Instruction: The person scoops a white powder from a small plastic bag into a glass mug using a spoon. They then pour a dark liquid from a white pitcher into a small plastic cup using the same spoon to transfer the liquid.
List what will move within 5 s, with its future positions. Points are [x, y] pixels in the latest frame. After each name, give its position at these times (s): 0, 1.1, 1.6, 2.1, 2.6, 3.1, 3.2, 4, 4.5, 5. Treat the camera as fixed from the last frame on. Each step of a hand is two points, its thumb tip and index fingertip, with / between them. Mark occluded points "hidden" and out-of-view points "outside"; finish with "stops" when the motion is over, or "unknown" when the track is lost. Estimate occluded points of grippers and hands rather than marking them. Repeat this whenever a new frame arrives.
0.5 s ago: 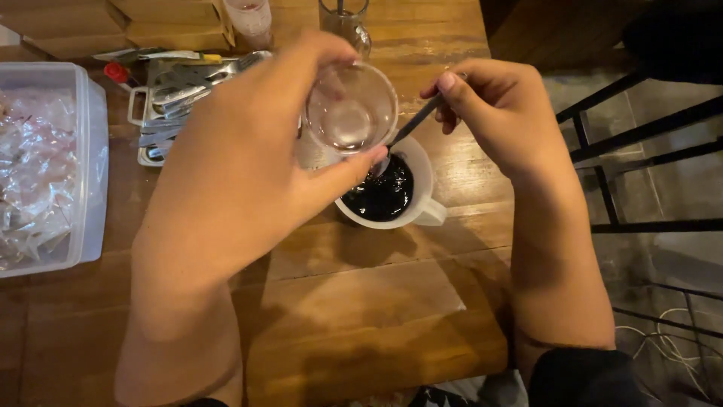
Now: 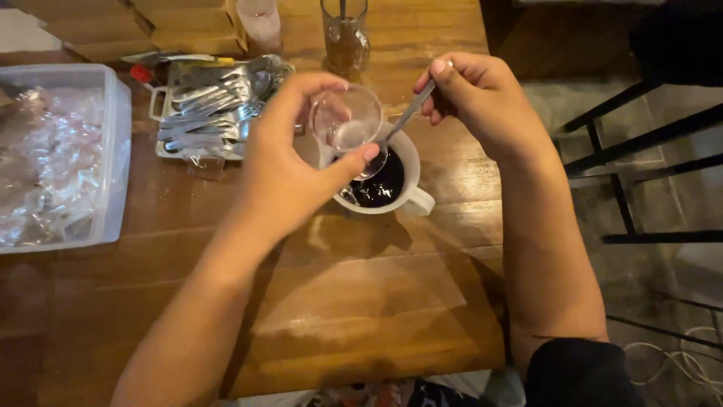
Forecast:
small clear plastic cup: [346, 120] [345, 140] [357, 145] [357, 145] [356, 145] [348, 144] [346, 142] [342, 137] stops
metal spoon: [403, 119] [439, 102] [448, 97] [421, 99] [403, 116] [494, 92] [472, 92] [395, 126] [415, 114] [450, 104]
left hand: [374, 154]/[342, 93] [377, 157]/[345, 116] [394, 172]/[365, 119] [391, 171]/[364, 122] [390, 169]/[366, 120] [378, 174]/[358, 117] [375, 170]/[357, 114] [367, 158]/[353, 105] [364, 148]/[348, 104] [370, 148]/[349, 105]
right hand: [433, 64]/[420, 92] [487, 28]/[475, 61] [522, 19]/[502, 53] [497, 58]/[474, 67] [455, 93]/[446, 105] [574, 30]/[549, 44] [535, 26]/[513, 49] [412, 66]/[406, 99] [453, 42]/[442, 78] [492, 39]/[499, 55]

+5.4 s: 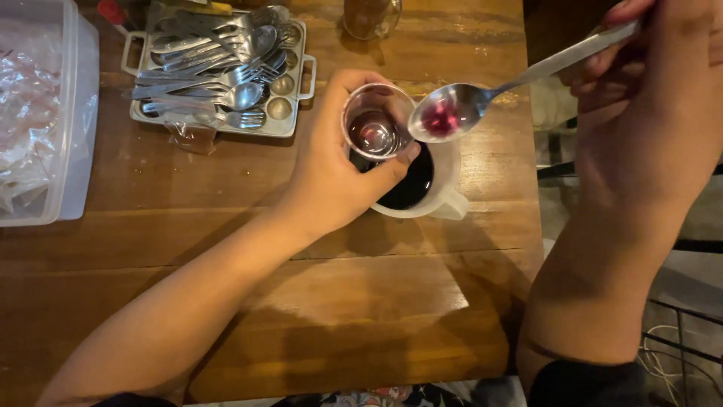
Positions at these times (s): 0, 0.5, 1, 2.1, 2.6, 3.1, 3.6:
metal spoon: [522, 79] [476, 85] [452, 112] [452, 108] [432, 116] [450, 111] [459, 107]
right hand: outside/[621, 25] [631, 49]/[565, 58] [536, 106]/[495, 121] [498, 23]/[478, 64] [458, 44]/[445, 84] [496, 25]/[477, 71] [514, 18]/[490, 63]

